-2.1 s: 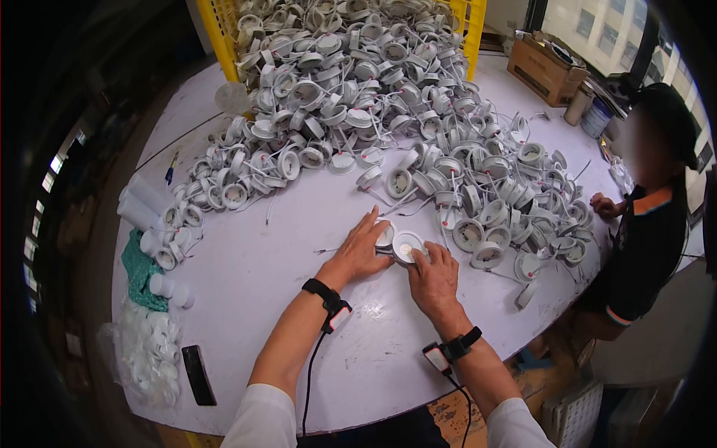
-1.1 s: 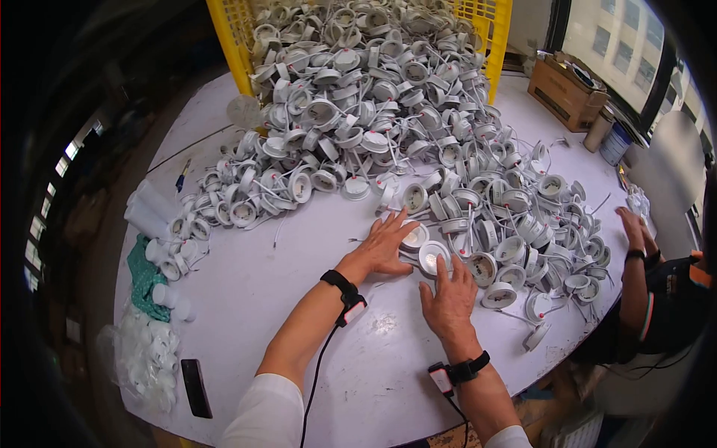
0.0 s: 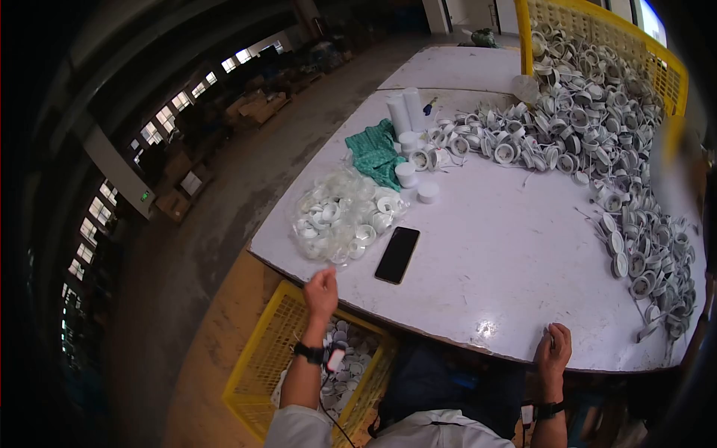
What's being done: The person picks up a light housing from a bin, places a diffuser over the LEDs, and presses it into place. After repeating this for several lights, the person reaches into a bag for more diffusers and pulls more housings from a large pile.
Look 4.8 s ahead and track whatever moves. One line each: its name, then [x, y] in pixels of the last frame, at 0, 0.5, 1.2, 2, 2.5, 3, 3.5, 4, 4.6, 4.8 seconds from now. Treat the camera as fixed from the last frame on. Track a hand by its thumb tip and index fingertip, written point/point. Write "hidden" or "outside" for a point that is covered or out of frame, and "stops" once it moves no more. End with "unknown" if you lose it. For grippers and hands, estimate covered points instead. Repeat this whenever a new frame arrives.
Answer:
black smartphone: [397, 254] [397, 254] [397, 254] [397, 254] [402, 252] [376, 154] [383, 159] stops
left hand: [331, 274]/[330, 270] [314, 223]/[321, 207] [311, 227]/[313, 219] [391, 260]/[380, 238] [405, 265]/[391, 240] [383, 159]/[365, 157] [389, 154]/[373, 156] [390, 203]/[389, 189] [331, 226]/[306, 219] [333, 223]/[311, 217]

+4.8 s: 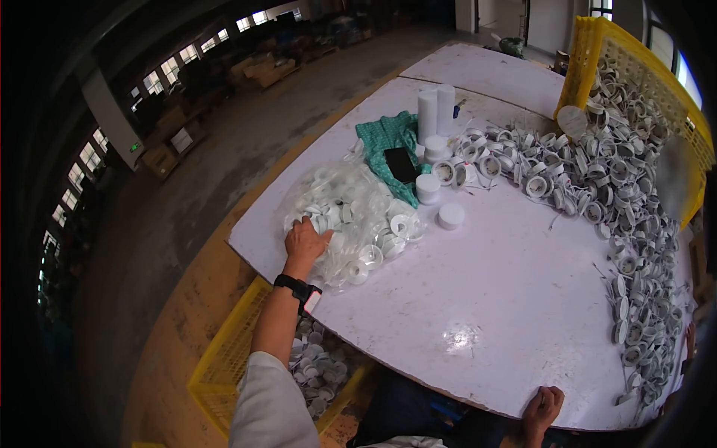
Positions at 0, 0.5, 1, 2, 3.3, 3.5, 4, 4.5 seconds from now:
white plastic reflector cup: hidden [328, 216] [307, 222] [325, 220] [472, 281] [479, 287] [476, 298] [476, 298]
left hand: [333, 236]/[306, 222] [333, 225]/[317, 216] [310, 223]/[296, 208] [335, 233]/[324, 207] [478, 299]/[487, 294] [482, 308]/[495, 302] [448, 280]/[447, 265] [296, 229]/[298, 220]
right hand: [543, 395]/[543, 391] [543, 396]/[545, 391] [544, 394]/[546, 389] [544, 395]/[546, 390] [519, 404]/[521, 396] [534, 409]/[536, 402] [539, 417]/[542, 412] [542, 398]/[542, 393]

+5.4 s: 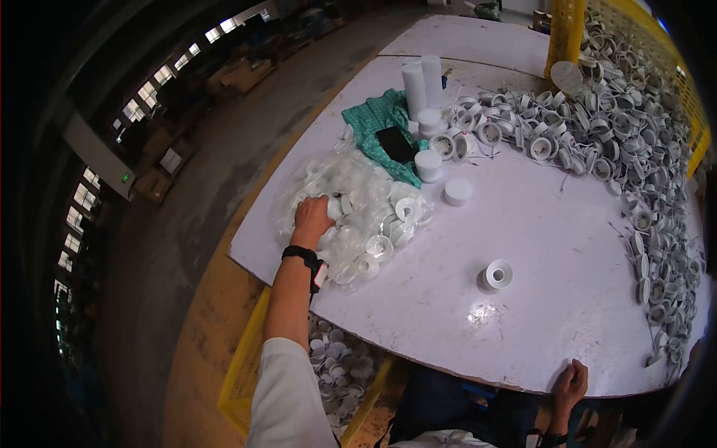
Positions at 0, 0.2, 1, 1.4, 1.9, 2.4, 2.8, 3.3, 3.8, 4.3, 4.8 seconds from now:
white plastic reflector cup: [497, 274] [497, 274] [497, 274] [497, 274] [497, 274] [497, 274] [497, 274] [499, 279] [503, 292] stops
white plastic reflector cup: [332, 207] [331, 205] [303, 197] [294, 194] [457, 246] [501, 270] [497, 270] [501, 272] [507, 284] stops
left hand: [331, 222]/[324, 203] [327, 218]/[323, 200] [303, 198]/[295, 186] [293, 196]/[291, 190] [458, 245]/[457, 234] [505, 267]/[499, 260] [506, 260]/[489, 241] [498, 289]/[512, 252] [502, 311]/[518, 263] [549, 226]/[543, 209] [591, 103]/[584, 109]
right hand: [575, 368]/[574, 363] [573, 367]/[573, 364] [576, 368]/[576, 363] [574, 368]/[574, 365] [574, 372]/[575, 368] [572, 375]/[575, 369] [571, 376]/[574, 370] [568, 379]/[570, 376] [570, 378]/[571, 376] [643, 325]/[650, 294] [692, 180]/[680, 165]

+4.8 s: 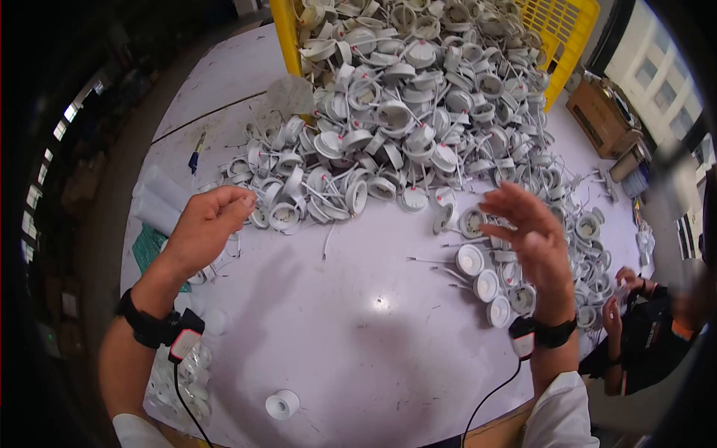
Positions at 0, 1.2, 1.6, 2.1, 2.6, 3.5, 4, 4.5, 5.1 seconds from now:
white downlight with diffuser: [469, 260] [469, 260] [469, 260] [469, 260] [469, 260] [469, 260] [469, 260] [469, 260] [464, 277]
bunch of white wired light housings: [336, 168] [336, 168] [345, 177] [334, 218] [289, 260] [280, 272] [298, 252] [297, 249] [300, 270]
left hand: [247, 200]/[255, 200] [246, 125]/[246, 133] [269, 135]/[259, 138] [265, 183]/[263, 183] [236, 236]/[240, 230] [224, 262]/[228, 266] [242, 251]/[242, 237] [381, 342]/[388, 333] [407, 370]/[412, 359]
right hand: [530, 238]/[502, 184] [414, 70]/[415, 74] [400, 82]/[402, 91] [369, 129]/[374, 129] [311, 175]/[309, 168] [277, 197]/[298, 172] [467, 276]/[476, 253] [381, 235]/[402, 214] [466, 291]/[477, 261]

